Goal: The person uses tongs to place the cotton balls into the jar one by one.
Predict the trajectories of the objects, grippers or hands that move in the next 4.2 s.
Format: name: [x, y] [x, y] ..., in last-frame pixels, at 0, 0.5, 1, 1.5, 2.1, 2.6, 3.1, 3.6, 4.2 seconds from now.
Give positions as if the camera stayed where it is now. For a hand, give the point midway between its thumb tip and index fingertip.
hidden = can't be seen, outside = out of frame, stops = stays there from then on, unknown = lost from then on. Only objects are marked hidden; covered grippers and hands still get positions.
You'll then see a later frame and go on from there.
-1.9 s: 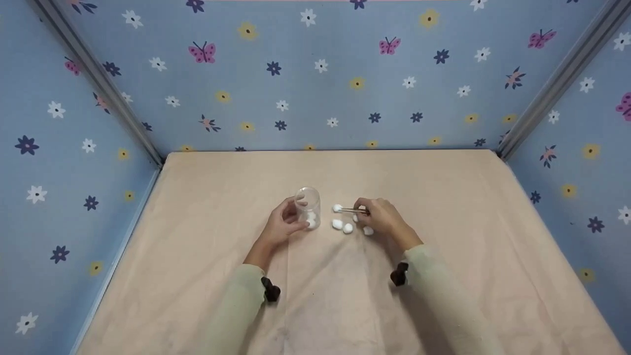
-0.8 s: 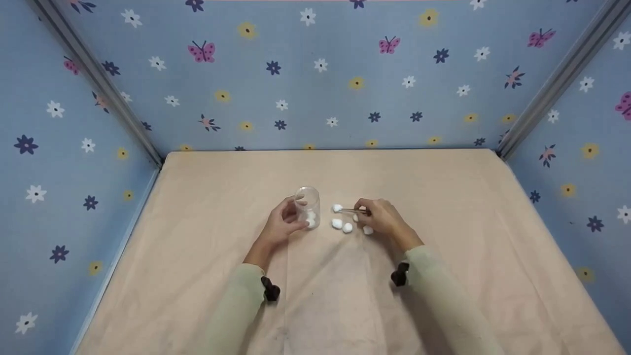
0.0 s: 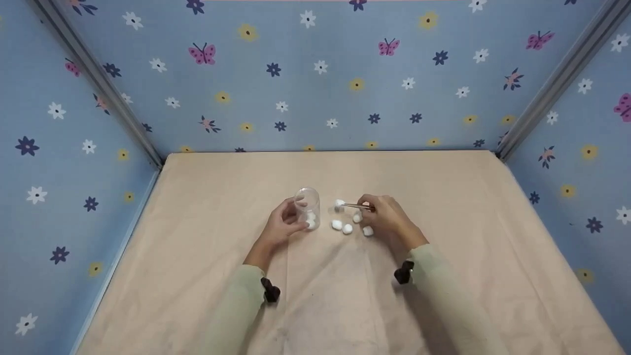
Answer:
metal tweezers: [357, 206] [360, 199] [361, 190] [360, 187] [356, 184] [347, 184] [338, 187] [332, 190] [329, 191]
white cotton ball: [339, 203] [341, 194] [343, 185] [341, 181] [336, 179] [327, 180] [317, 183] [309, 186] [306, 187]
right hand: [352, 204] [356, 195] [358, 188] [357, 185] [352, 182] [345, 182] [335, 184] [327, 187] [325, 189]

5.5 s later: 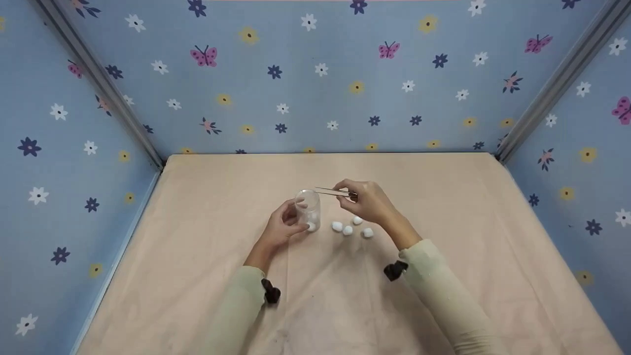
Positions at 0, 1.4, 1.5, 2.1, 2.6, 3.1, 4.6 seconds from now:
metal tweezers: [335, 192] [355, 196] [357, 196] [367, 197] [378, 199] [381, 204] [373, 220]
right hand: [329, 190] [351, 193] [353, 193] [364, 195] [375, 196] [376, 201] [369, 220]

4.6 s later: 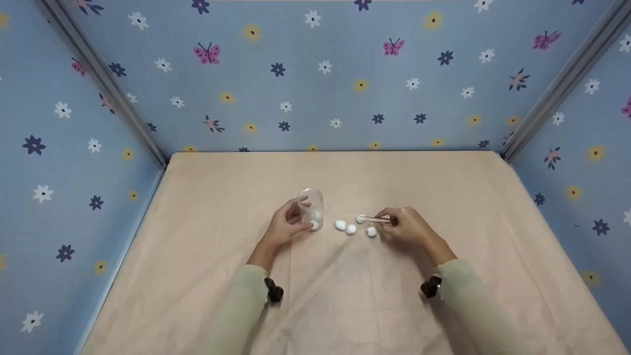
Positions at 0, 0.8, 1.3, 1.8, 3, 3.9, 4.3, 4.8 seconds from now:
metal tweezers: [377, 219] [376, 220] [377, 219] [377, 215] [381, 196] [374, 190] [369, 188] [363, 186]
white cotton ball: [361, 219] [361, 219] [361, 218] [360, 216] [362, 195] [354, 189] [349, 187] [341, 185]
right hand: [372, 218] [371, 217] [370, 217] [372, 214] [377, 195] [370, 188] [364, 186] [357, 184]

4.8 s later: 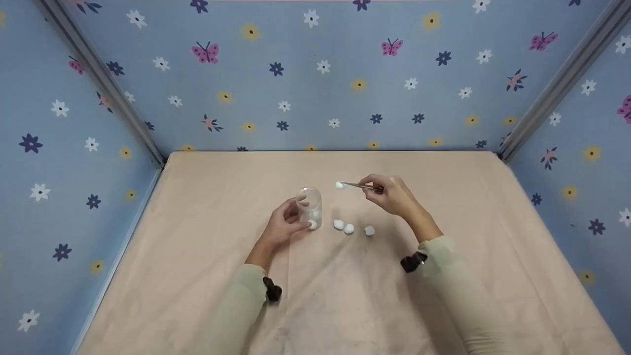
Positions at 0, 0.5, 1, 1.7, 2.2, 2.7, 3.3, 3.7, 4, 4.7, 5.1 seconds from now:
metal tweezers: [361, 185] [353, 185] [344, 186] [330, 190] [329, 191] [334, 189] [345, 190] [352, 191] [356, 192] [359, 202] [358, 208]
white cotton ball: [339, 184] [332, 185] [322, 186] [308, 191] [304, 218] stops
right hand: [355, 183] [348, 183] [339, 185] [326, 187] [325, 189] [328, 187] [338, 187] [347, 189] [351, 190] [353, 199] [352, 205]

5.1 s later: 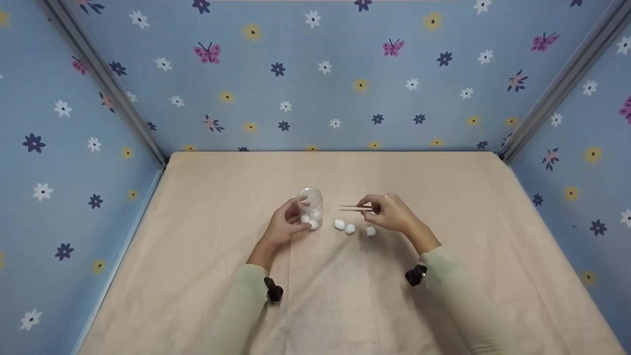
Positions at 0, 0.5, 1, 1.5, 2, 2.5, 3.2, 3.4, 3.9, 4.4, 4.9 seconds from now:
metal tweezers: [359, 208] [357, 213] [356, 219] [355, 222] [355, 223] [356, 222] [359, 213] [360, 210] [361, 205] [362, 198] [360, 196]
white cotton ball: [339, 225] [339, 225] [339, 225] [339, 225] [340, 225] [340, 225] [340, 214] [341, 211] [341, 205] [342, 198] [340, 195]
right hand: [353, 205] [352, 210] [352, 216] [351, 220] [352, 221] [352, 220] [355, 211] [355, 208] [356, 203] [357, 197] [356, 193]

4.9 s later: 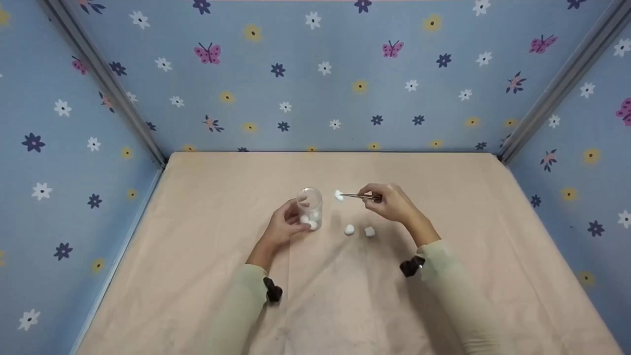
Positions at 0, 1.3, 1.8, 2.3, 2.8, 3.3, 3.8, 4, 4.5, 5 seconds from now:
metal tweezers: [359, 196] [347, 189] [339, 187] [334, 188] [331, 190] [334, 191] [343, 194] [346, 195] [355, 200] [362, 205]
white cotton ball: [339, 195] [325, 188] [317, 187] [311, 188] hidden hidden hidden hidden hidden hidden
right hand: [355, 194] [342, 187] [335, 186] [330, 186] [328, 187] [330, 189] [338, 191] [340, 193] [349, 198] [357, 203]

